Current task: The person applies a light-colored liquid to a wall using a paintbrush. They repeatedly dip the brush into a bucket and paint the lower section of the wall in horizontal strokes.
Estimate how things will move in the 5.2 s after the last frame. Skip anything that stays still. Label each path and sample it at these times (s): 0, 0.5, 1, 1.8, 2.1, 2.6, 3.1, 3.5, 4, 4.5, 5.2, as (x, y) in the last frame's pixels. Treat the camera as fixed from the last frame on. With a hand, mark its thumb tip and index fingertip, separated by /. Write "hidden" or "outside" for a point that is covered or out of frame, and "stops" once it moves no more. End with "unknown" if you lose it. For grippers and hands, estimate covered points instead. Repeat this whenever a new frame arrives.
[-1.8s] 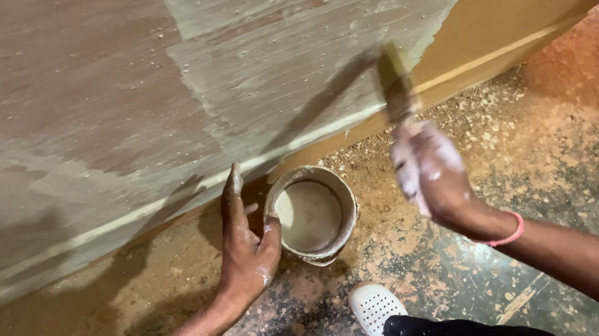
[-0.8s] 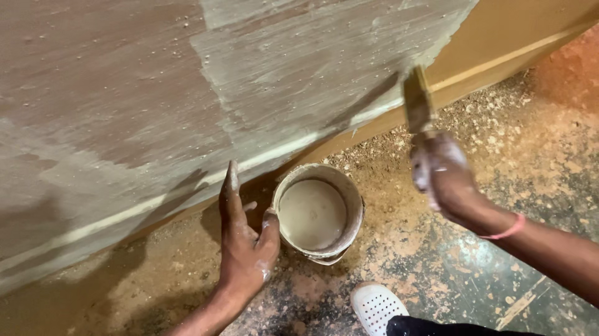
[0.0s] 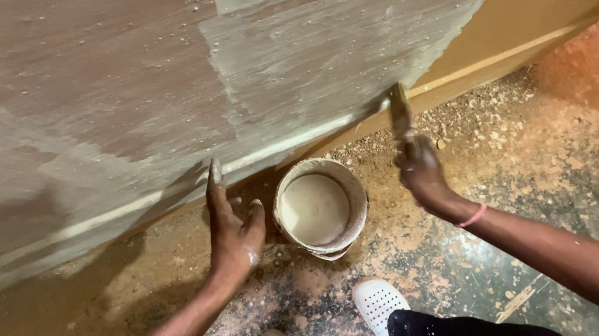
paintbrush: (403, 126) (352, 138) (298, 173) (305, 146) (330, 85) outside outside outside (316, 108) (277, 129) (424, 114)
left hand: (256, 211)/(208, 165) (249, 213)/(210, 172) (264, 214)/(220, 170) (197, 175)/(109, 152) (104, 182)/outside (131, 162)/outside (138, 163)/outside (143, 174)/outside (144, 178)/(6, 123) (154, 180)/(26, 126) (147, 185)/(20, 133)
right hand: (400, 145)/(397, 152) (360, 160)/(358, 164) (325, 199)/(327, 198) (327, 157)/(321, 170) (348, 99)/(326, 123) (448, 5)/(389, 49) outside outside (332, 92)/(319, 123) (290, 137)/(291, 156) (423, 123)/(412, 129)

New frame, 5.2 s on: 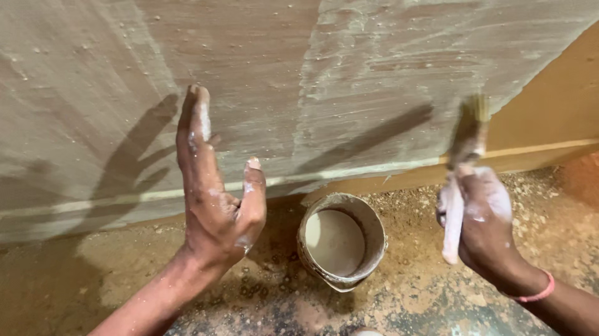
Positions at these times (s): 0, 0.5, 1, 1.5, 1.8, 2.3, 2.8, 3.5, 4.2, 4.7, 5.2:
paintbrush: (462, 163) (378, 141) (470, 150) (387, 169) (349, 179) (457, 178) (334, 185) (364, 191) (440, 199) (442, 231) (407, 317)
left hand: (250, 163)/(199, 102) (262, 168)/(216, 100) (255, 165)/(212, 103) (264, 163)/(227, 104) (266, 164)/(231, 104) (269, 159)/(235, 105) (302, 211)/(290, 158) (320, 251)/(316, 219) (334, 299)/(376, 294) (351, 291)/(408, 303) (350, 282)/(385, 241)
right hand: (461, 171)/(450, 173) (382, 160)/(372, 164) (482, 151)/(463, 161) (391, 173)/(382, 174) (361, 185)/(354, 194) (460, 184)/(447, 183) (353, 204)/(348, 206) (370, 201)/(368, 209) (439, 200)/(430, 206) (452, 239)/(445, 252) (431, 323)/(443, 335)

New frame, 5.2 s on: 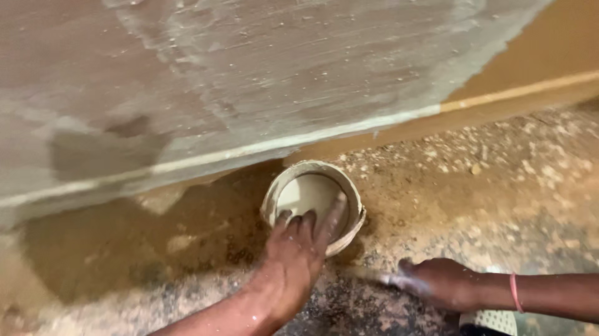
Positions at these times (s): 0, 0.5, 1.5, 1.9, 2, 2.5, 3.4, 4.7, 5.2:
paintbrush: (379, 277) (380, 308) (402, 299) (445, 256) (457, 216) (394, 185) (401, 186) (392, 196) (394, 169)
small paint bucket: (313, 207) (325, 208) (424, 213) (429, 194) stops
left hand: (303, 258)/(336, 208) (348, 216)/(317, 175) (393, 197)/(395, 179) (374, 166)/(360, 178) (382, 160)/(357, 181) (390, 149)/(372, 156) (377, 169)/(361, 155) (376, 159)/(363, 140) (374, 162)/(363, 141)
right hand: (403, 279)/(417, 288) (402, 308)/(395, 298) (440, 281)/(436, 275) (478, 260)/(453, 243) (496, 226)/(468, 209) (401, 191)/(392, 188) (427, 186)/(420, 185) (410, 191)/(400, 185) (400, 188)/(392, 178)

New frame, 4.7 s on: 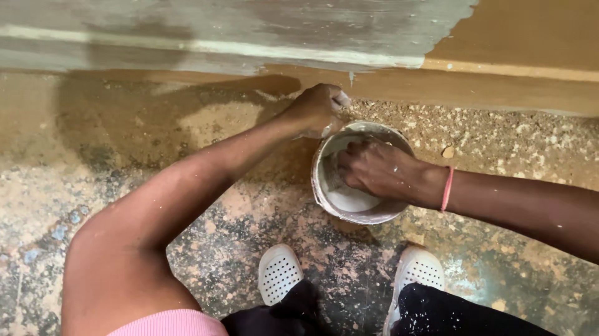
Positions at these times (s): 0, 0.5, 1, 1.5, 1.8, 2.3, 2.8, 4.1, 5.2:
paintbrush: (337, 168) (362, 149) (359, 152) (357, 155) (344, 150) (357, 187) (336, 172) (351, 163) (352, 157)
left hand: (344, 128)/(342, 105) (336, 127)/(337, 102) (333, 131)/(336, 101) (333, 132)/(337, 102) (333, 131)/(337, 101) (334, 131)/(335, 101) (332, 131)/(335, 100) stops
right hand: (357, 170)/(352, 161) (359, 172)/(356, 158) (365, 177)/(368, 177) (377, 163)/(372, 155) (364, 164)/(362, 158) (360, 180)/(363, 179) (358, 181)/(349, 182) (377, 179)/(374, 168) (359, 178)/(365, 172)

